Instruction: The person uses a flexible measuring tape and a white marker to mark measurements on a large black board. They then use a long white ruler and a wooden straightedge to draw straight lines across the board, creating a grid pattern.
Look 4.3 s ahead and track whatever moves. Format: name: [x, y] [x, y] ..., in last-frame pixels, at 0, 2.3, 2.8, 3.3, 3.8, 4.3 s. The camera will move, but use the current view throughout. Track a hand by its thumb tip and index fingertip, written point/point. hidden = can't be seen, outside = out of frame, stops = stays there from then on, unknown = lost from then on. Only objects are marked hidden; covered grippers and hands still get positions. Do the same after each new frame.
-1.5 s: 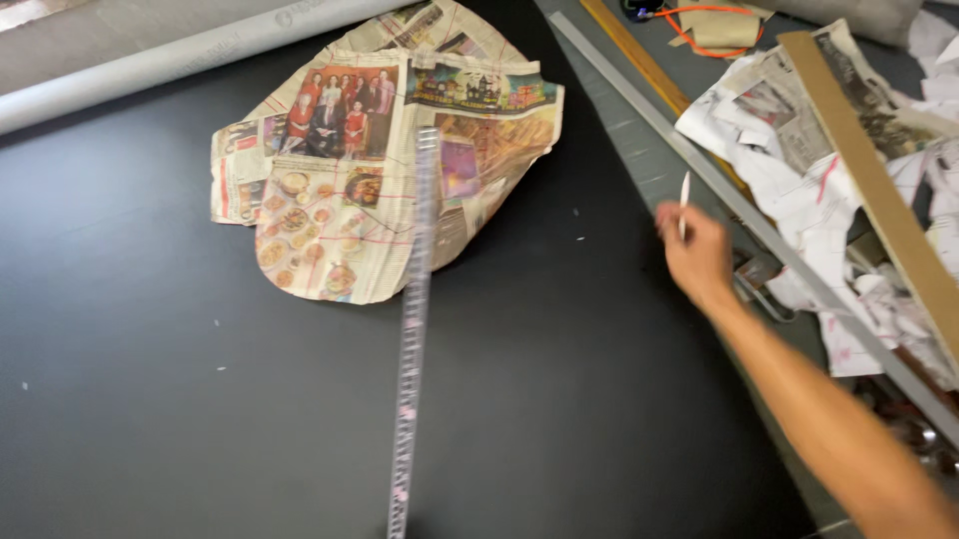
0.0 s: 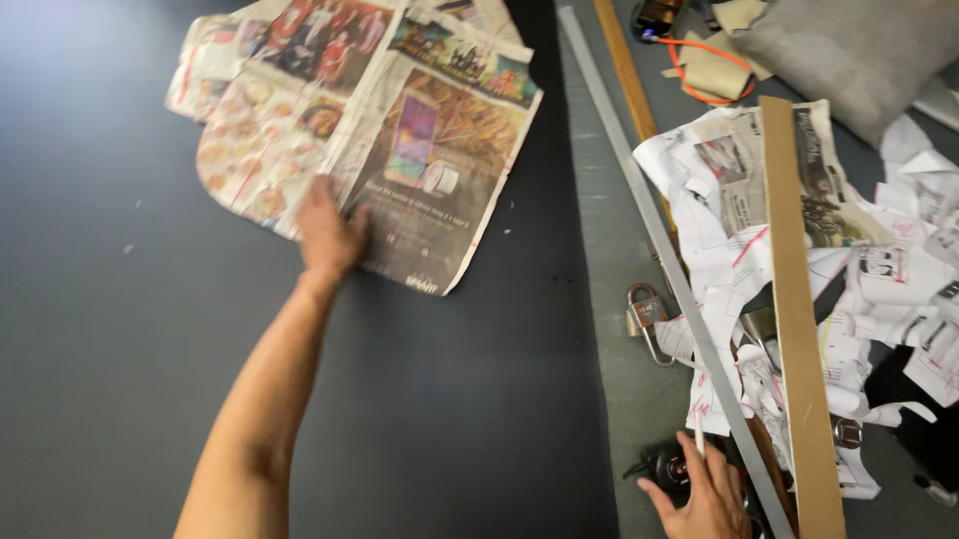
long white metal ruler: [677, 281] hidden [535, 307] [519, 358] [527, 408] [529, 416]
white marker pencil: [700, 437] hidden outside outside outside outside
newspaper pattern pieces: [360, 135] [347, 108] [343, 145] stops
left hand: [370, 213]/[327, 176] [389, 155]/[340, 133] [497, 313]/[481, 269] [525, 345]/[513, 303] [523, 361]/[516, 313] [522, 354]/[524, 313]

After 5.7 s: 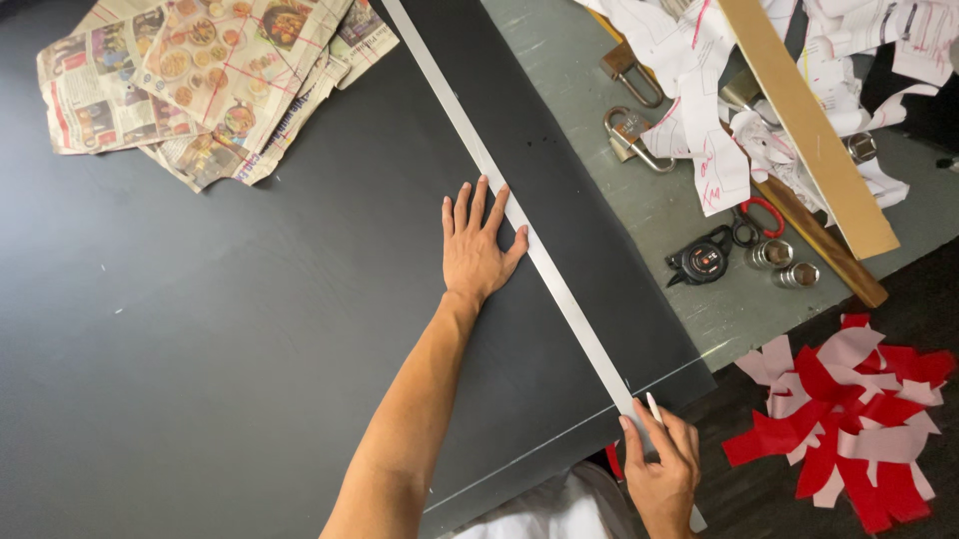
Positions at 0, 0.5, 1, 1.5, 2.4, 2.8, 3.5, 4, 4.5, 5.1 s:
long white metal ruler: [532, 247] [535, 244] [550, 278] [554, 280] [552, 277] [554, 281] [536, 257] [540, 273] [524, 255] [516, 235]
white marker pencil: [656, 415] [655, 413] [652, 419] [657, 413] [656, 405] [658, 407] [670, 411] [579, 281] [546, 241] [539, 232]
left hand: [524, 228]/[504, 185] [529, 231]/[502, 170] [527, 255]/[477, 155] [534, 263]/[480, 155] [534, 260]/[479, 155] [536, 261]/[479, 157] [534, 259]/[475, 156] stops
right hand: [624, 421]/[636, 399] [626, 423]/[638, 402] [622, 424]/[633, 405] [623, 422]/[635, 401] [623, 420]/[634, 398] [624, 421]/[636, 400] [634, 424]/[649, 400] [582, 293]/[576, 268] [544, 239]/[537, 226] [556, 239]/[544, 226]

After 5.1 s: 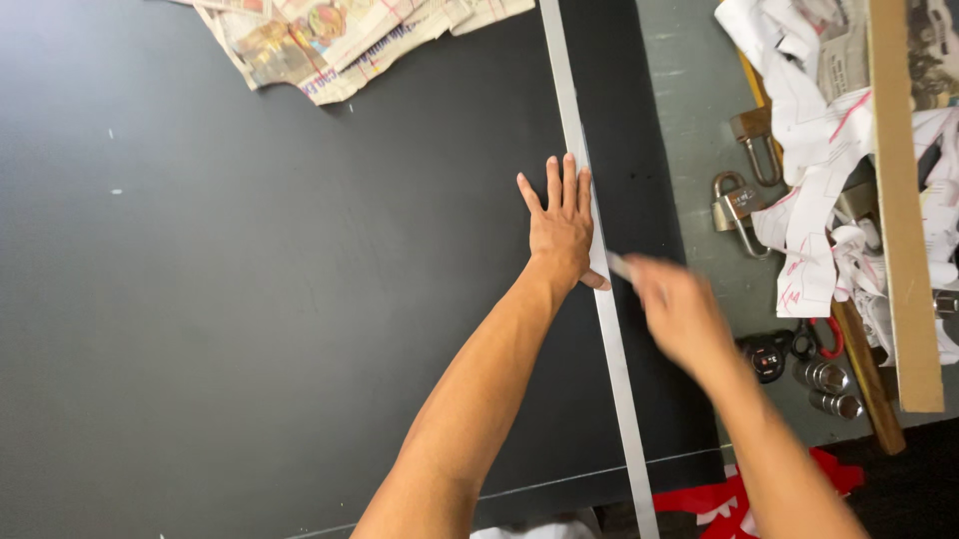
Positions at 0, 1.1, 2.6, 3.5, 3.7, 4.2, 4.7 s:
long white metal ruler: [598, 262] [440, 315] [411, 368] [408, 364] [415, 371] [417, 373] [412, 360]
white marker pencil: [626, 269] outside [472, 533] [469, 531] [471, 528] [472, 526] [470, 500]
left hand: [600, 294]/[580, 168] [439, 312]/[396, 223] [407, 347]/[376, 244] [408, 350]/[381, 243] [410, 352]/[381, 243] [412, 362]/[381, 240] [411, 367]/[377, 246]
right hand: [645, 284]/[633, 265] outside outside/[459, 524] outside/[456, 524] outside/[459, 522] outside/[460, 518] [469, 523]/[474, 490]

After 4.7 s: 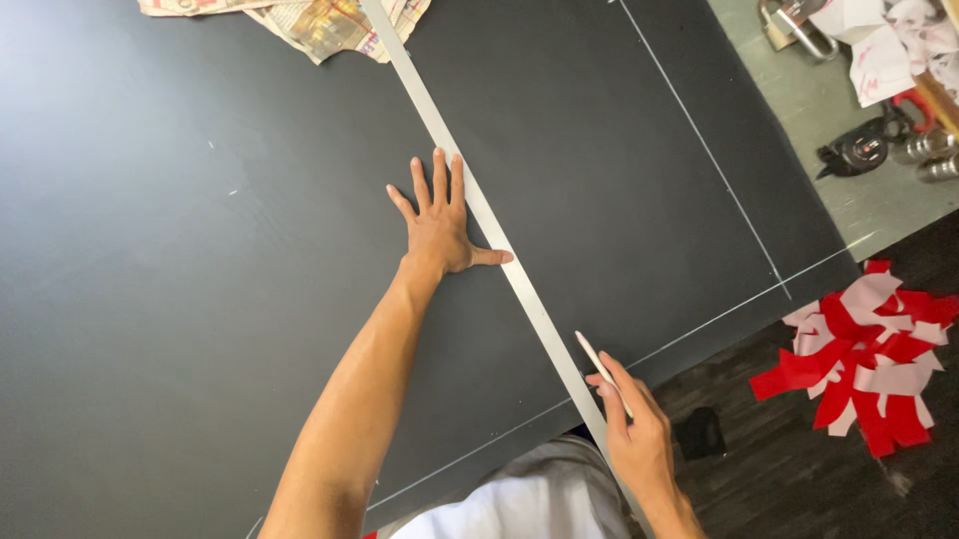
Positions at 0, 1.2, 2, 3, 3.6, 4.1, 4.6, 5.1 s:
long white metal ruler: [508, 262] [495, 222] [465, 201] [493, 216] [526, 216] [538, 223] [541, 236] [536, 223]
white marker pencil: [599, 367] [503, 197] [574, 414] [634, 401] [632, 402] [638, 405] [644, 405] [650, 406]
left hand: [509, 269]/[449, 160] [513, 272]/[460, 162] outside/[379, 515] [469, 336]/[460, 307] [513, 195]/[488, 156] [521, 197]/[499, 158] [542, 234]/[491, 160] [543, 273]/[491, 163]
right hand: [604, 386]/[602, 358] [524, 210]/[515, 197] [586, 437]/[573, 420] [614, 425]/[624, 402] [616, 432]/[628, 403] [621, 434]/[632, 405] [628, 435]/[638, 406] [634, 435]/[645, 409]

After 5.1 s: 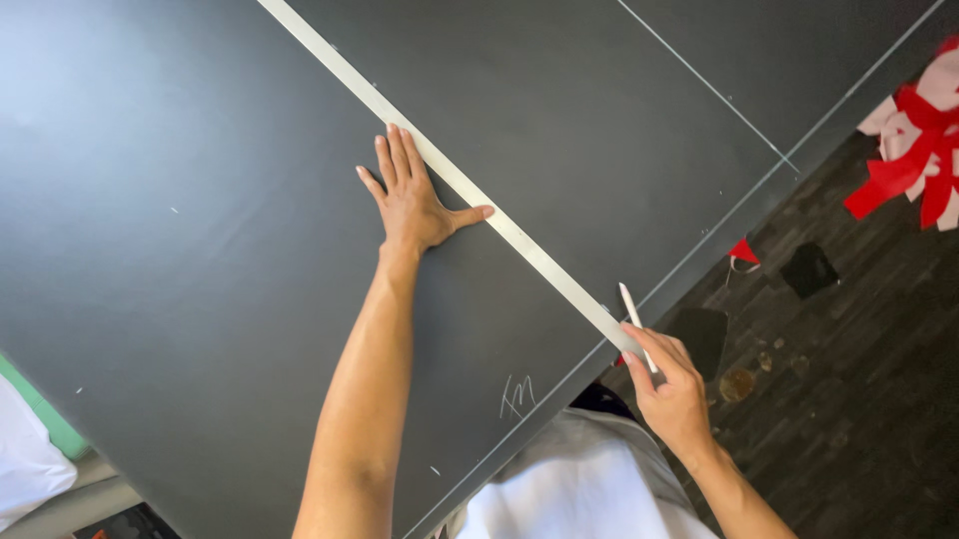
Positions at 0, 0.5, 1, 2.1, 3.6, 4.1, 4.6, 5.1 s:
long white metal ruler: [457, 180] [470, 203] [442, 196] [450, 276] [429, 325] [422, 324] [439, 332] [427, 320]
white marker pencil: [635, 320] [588, 296] [352, 98] [604, 437] [605, 434] [600, 440] [603, 444] [609, 430]
left hand: [495, 222]/[399, 135] [490, 227]/[392, 140] [477, 238]/[384, 154] [419, 252]/[357, 215] [356, 276]/[322, 252] stops
right hand: [628, 354]/[629, 325] [601, 305]/[590, 285] [361, 96]/[355, 94] [607, 440]/[602, 446] [580, 430]/[577, 436] [577, 436]/[572, 441] [577, 438]/[572, 442] [584, 426]/[581, 434]

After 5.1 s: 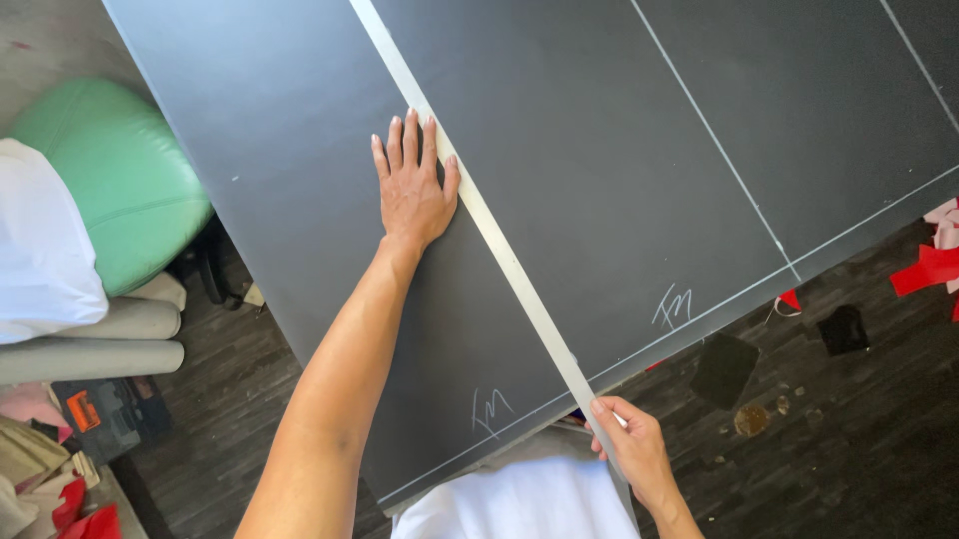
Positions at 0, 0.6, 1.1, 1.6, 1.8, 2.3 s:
long white metal ruler: [494, 240] [472, 172] [477, 214] [477, 222] [472, 212] [498, 240]
white marker pencil: [617, 419] [625, 414] [579, 311] [491, 208] [420, 76] [543, 311]
left hand: [452, 160]/[427, 118] [495, 221]/[430, 103] [479, 228]/[421, 115] [483, 236]/[422, 123] [484, 243]/[426, 131] [494, 242]/[443, 129]
right hand: [596, 407]/[583, 414] [607, 399]/[597, 399] [602, 340]/[595, 314] [512, 219]/[505, 204] [440, 82]/[434, 74] [578, 342]/[565, 316]

